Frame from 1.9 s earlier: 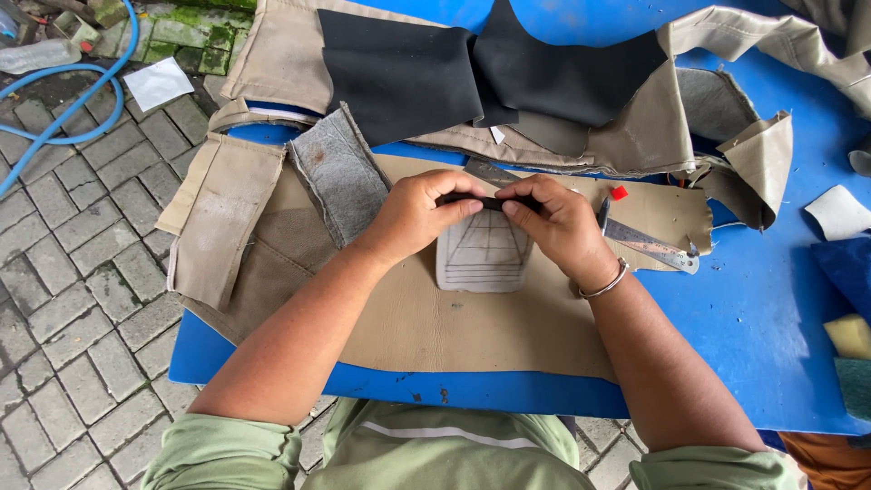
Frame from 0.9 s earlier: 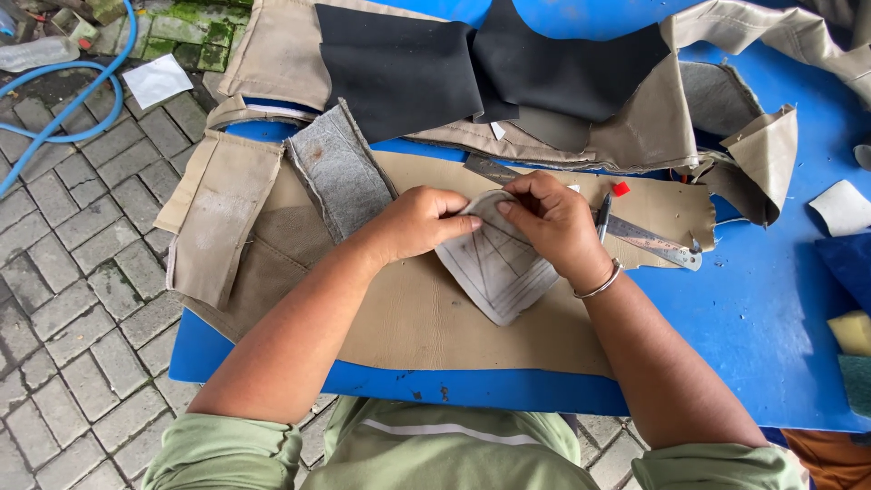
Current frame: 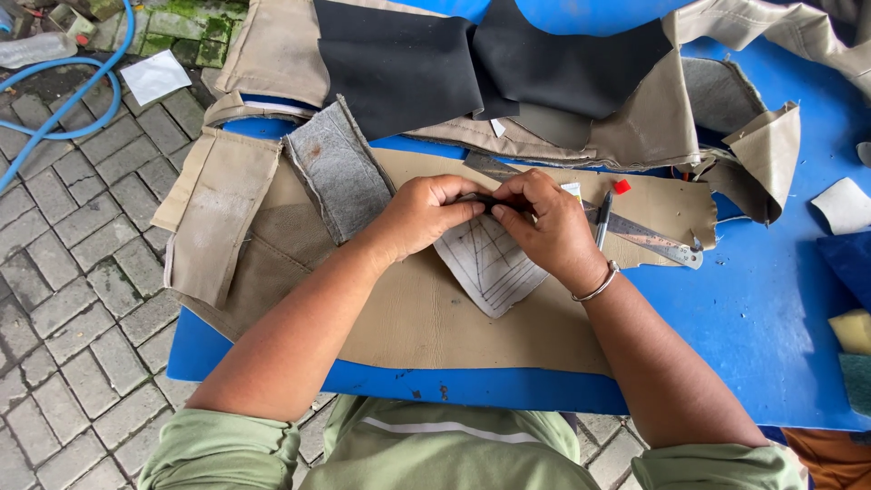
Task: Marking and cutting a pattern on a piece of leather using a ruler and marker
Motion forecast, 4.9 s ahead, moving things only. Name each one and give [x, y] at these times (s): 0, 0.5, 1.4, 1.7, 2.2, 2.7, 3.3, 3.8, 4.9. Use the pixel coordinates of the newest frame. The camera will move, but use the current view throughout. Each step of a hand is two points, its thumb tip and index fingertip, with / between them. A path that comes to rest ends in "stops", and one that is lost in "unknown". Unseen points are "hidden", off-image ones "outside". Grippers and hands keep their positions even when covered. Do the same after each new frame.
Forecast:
left hand: [489, 208]/[496, 191] [466, 212]/[470, 204] [465, 208]/[470, 209] [463, 222]/[460, 221] [470, 215]/[466, 210] [465, 211]/[470, 206] [463, 212]/[465, 208] [458, 215]/[466, 213] [461, 228]/[471, 211]
right hand: [497, 208]/[500, 192] [491, 216]/[494, 201] [495, 217]/[496, 209] [491, 225]/[490, 221] [494, 224]/[498, 212] [497, 234]/[499, 230] [499, 222]/[506, 218] [496, 228]/[505, 222] [505, 239]/[505, 236]

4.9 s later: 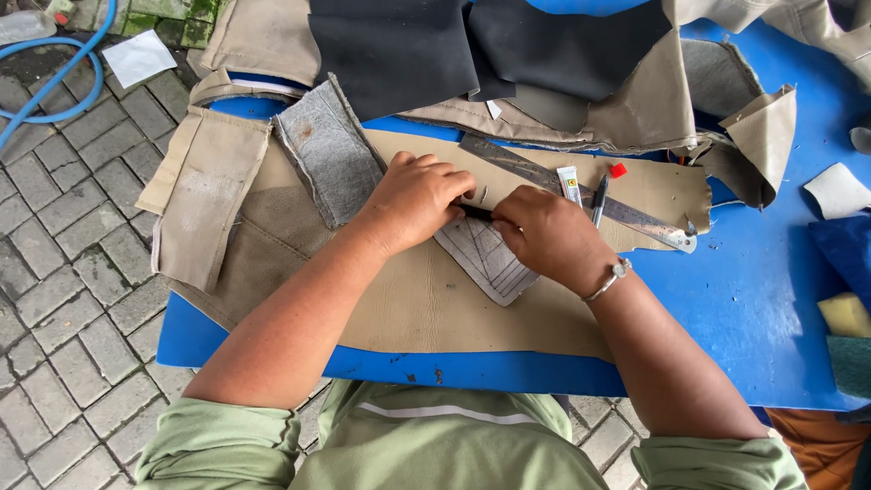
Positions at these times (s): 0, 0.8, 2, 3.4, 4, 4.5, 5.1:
black leather piece with marked white backing: [486, 245] [481, 241] [484, 237] [475, 242] [480, 245] [480, 219] [490, 228]
left hand: [457, 212]/[466, 195] [457, 202]/[466, 207] [458, 205]/[464, 202] [448, 212]/[457, 219] [453, 221]/[459, 223] [463, 202]/[459, 208] [475, 216]/[469, 207]
right hand: [501, 223]/[501, 220] [493, 221]/[497, 220] [494, 228]/[504, 216] [482, 250]/[490, 247] [486, 255]/[492, 237] [490, 233]/[501, 228] [502, 239]/[501, 221]

